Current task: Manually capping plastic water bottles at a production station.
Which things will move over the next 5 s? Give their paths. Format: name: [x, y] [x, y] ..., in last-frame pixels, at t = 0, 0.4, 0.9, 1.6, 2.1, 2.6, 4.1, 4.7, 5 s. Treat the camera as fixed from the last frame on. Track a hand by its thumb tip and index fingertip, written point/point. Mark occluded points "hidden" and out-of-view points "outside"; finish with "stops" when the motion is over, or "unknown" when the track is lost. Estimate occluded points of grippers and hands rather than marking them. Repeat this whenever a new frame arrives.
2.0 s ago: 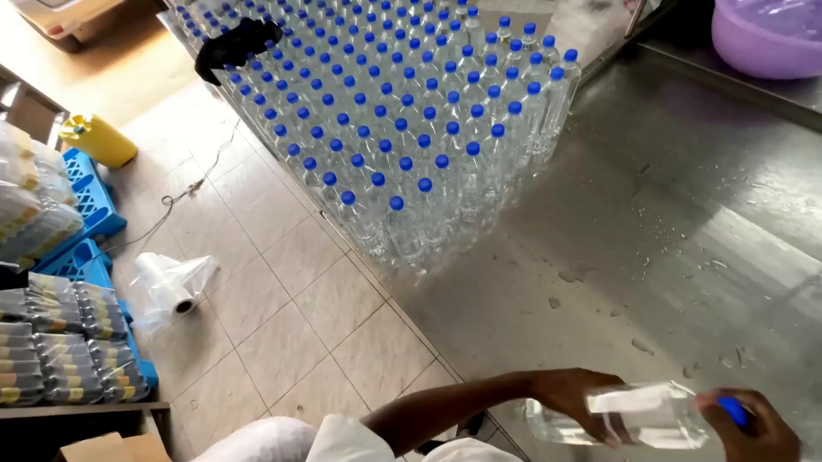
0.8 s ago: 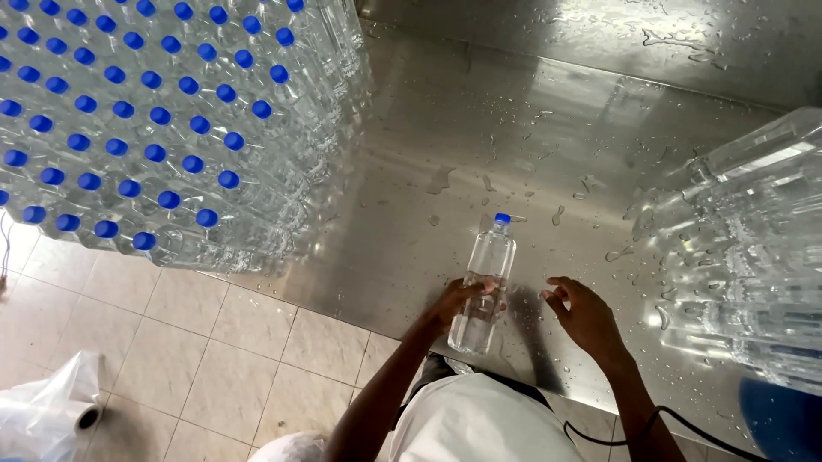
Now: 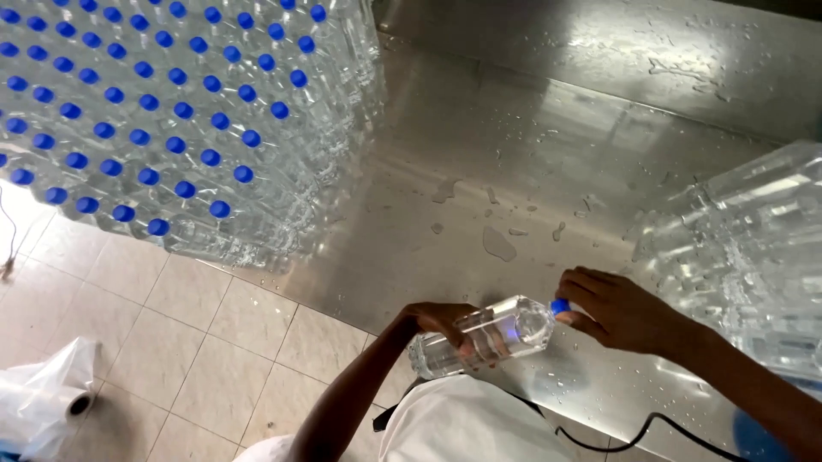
clear water bottle with blue cap: [488, 335] [490, 328] [466, 333] [324, 269] [243, 262] hidden [236, 256] stops
clear water bottle with blue cap: hidden hidden hidden hidden hidden [779, 170] [475, 288] [486, 291] [484, 297]
left hand: [466, 353]/[509, 340] [477, 345]/[501, 318] [465, 340]/[481, 335] [358, 282]/[317, 279] [277, 248]/[219, 272] [319, 307]/[311, 271] [493, 288]/[484, 280] [483, 310]/[502, 285] [477, 320]/[505, 287]
right hand: [560, 317]/[562, 308] [566, 292]/[584, 311] [539, 286]/[552, 311] [505, 276]/[518, 308] [511, 307]/[521, 333] [766, 196]/[778, 187] [562, 268]/[567, 256] [555, 254]/[547, 231] [555, 267]/[564, 279]

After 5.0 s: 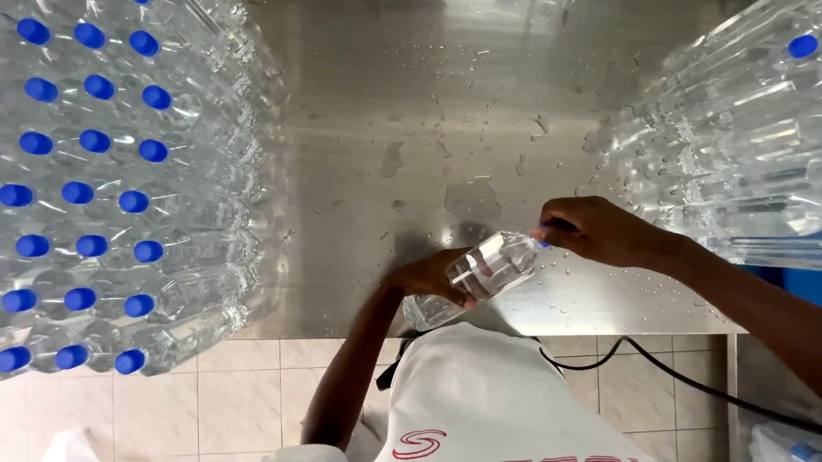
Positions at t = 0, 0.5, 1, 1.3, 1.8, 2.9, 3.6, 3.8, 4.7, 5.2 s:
clear water bottle with blue cap: [475, 278] [475, 292] [484, 235] [474, 174] outside hidden outside stops
clear water bottle with blue cap: [735, 100] [735, 100] [735, 100] [735, 100] [735, 100] [735, 100] [638, 131] [600, 172] [466, 245] [468, 254]
left hand: [481, 313]/[492, 258] [450, 310]/[493, 302] [490, 257]/[477, 212] [467, 190]/[472, 141] outside [349, 86]/[345, 87] [527, 218]/[515, 191] [568, 233]/[553, 161] [489, 234]/[488, 208] [474, 255]/[488, 218]
right hand: [540, 229]/[550, 235] [544, 270]/[545, 242] [537, 184]/[550, 204] [536, 149]/[558, 175] [544, 177]/[556, 210] [760, 104]/[778, 93] [680, 92]/[707, 89] [628, 157]/[648, 146] [540, 197]/[532, 203] [530, 204]/[514, 187]

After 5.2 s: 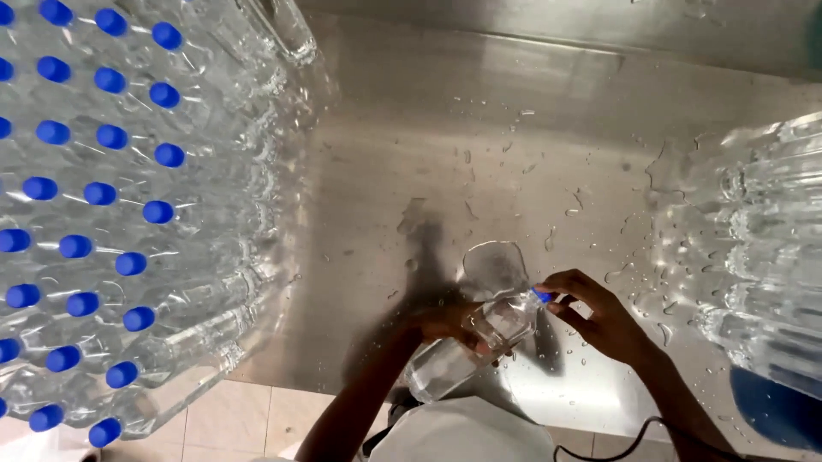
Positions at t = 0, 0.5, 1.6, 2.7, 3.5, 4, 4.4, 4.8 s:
clear water bottle with blue cap: [475, 344] [479, 348] [449, 174] [290, 50] hidden hidden hidden hidden
left hand: [481, 351]/[503, 301] [484, 366]/[508, 316] [459, 195]/[447, 141] [335, 122]/[322, 114] [526, 319]/[508, 303] [642, 402]/[627, 386] outside/[686, 442] outside
right hand: [551, 310]/[536, 287] [563, 345]/[558, 334] [523, 165]/[540, 224] [595, 390]/[591, 410] outside [817, 364]/outside unknown

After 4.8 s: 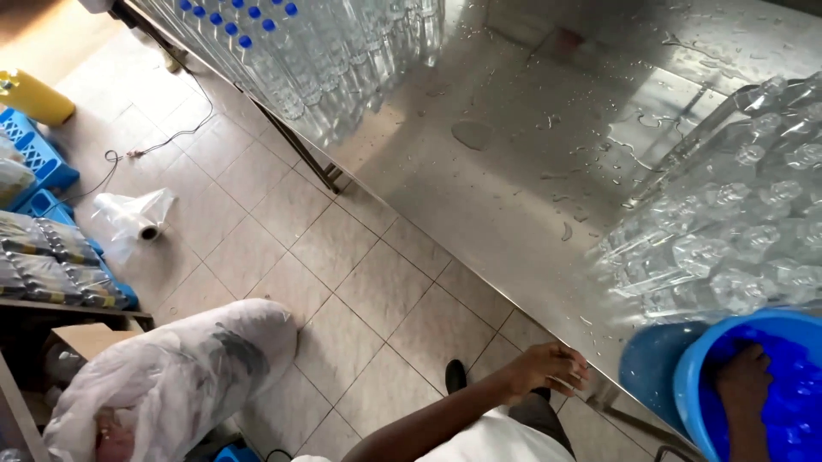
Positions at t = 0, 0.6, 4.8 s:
left hand: [580, 361]/[584, 365] [756, 375]/[714, 369] [307, 366]/[318, 362]
right hand: [704, 354]/[738, 339] [704, 360]/[707, 343] outside

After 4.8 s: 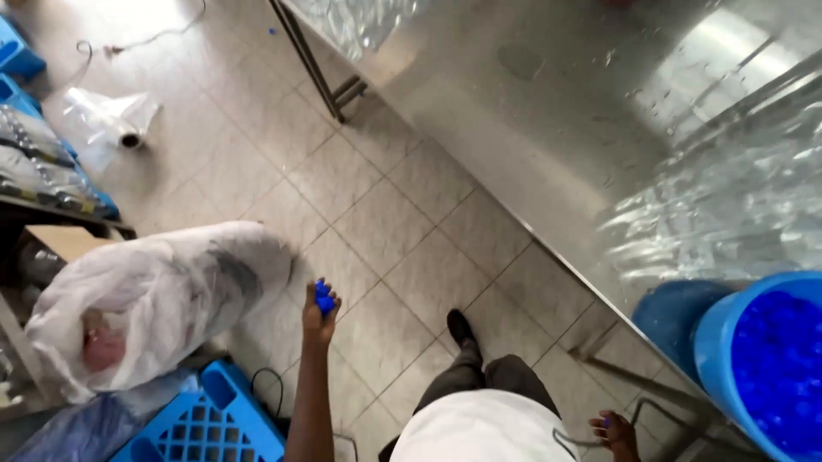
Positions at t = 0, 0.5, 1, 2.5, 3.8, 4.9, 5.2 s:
handful of blue bottle caps: [324, 298] [293, 386] [255, 337] [511, 170] [662, 128] [617, 108] [630, 117]
blue bottle cap: [605, 421] hidden hidden outside outside stops
blue bottle cap: hidden hidden hidden hidden [697, 109] outside outside
left hand: [310, 280]/[321, 278] [271, 368]/[287, 366] [233, 330]/[250, 326] [511, 148]/[520, 159] [695, 92]/[697, 139] [637, 92]/[631, 99] [652, 103]/[641, 107]

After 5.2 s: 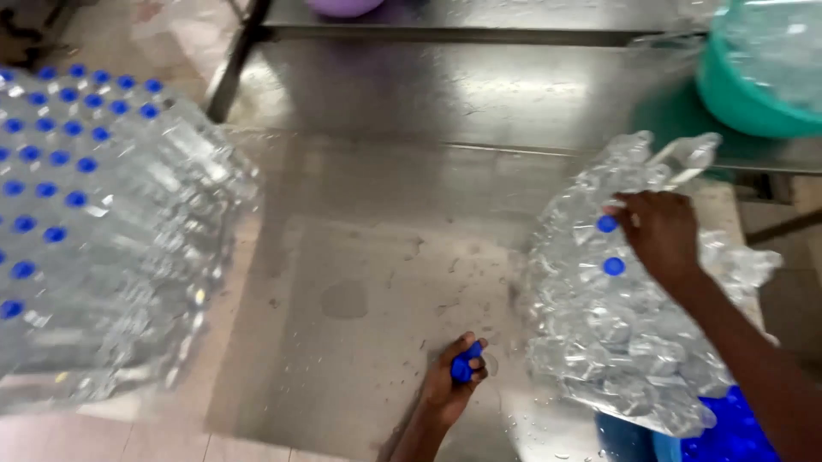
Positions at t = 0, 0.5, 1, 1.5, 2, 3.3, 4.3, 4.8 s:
handful of blue bottle caps: [465, 363] [508, 367] [469, 359] [440, 362] [469, 366] [453, 400] [492, 431] [445, 411]
blue bottle cap: hidden [528, 348] [597, 190] [587, 182] [586, 182] [590, 186] [590, 186] hidden
blue bottle cap: hidden hidden hidden hidden [471, 338] [625, 321] [628, 320] hidden
left hand: [472, 339]/[466, 343] [525, 338]/[534, 339] [478, 332]/[483, 333] [434, 329]/[448, 348] [448, 314]/[480, 359] [462, 377]/[463, 381] [505, 407]/[520, 411] [449, 387]/[466, 381]
right hand: [611, 209]/[615, 201] [519, 361]/[507, 318] [591, 196]/[593, 182] [580, 171]/[585, 179] [581, 171]/[584, 177] [619, 309]/[612, 310] [575, 374]/[580, 348] unknown

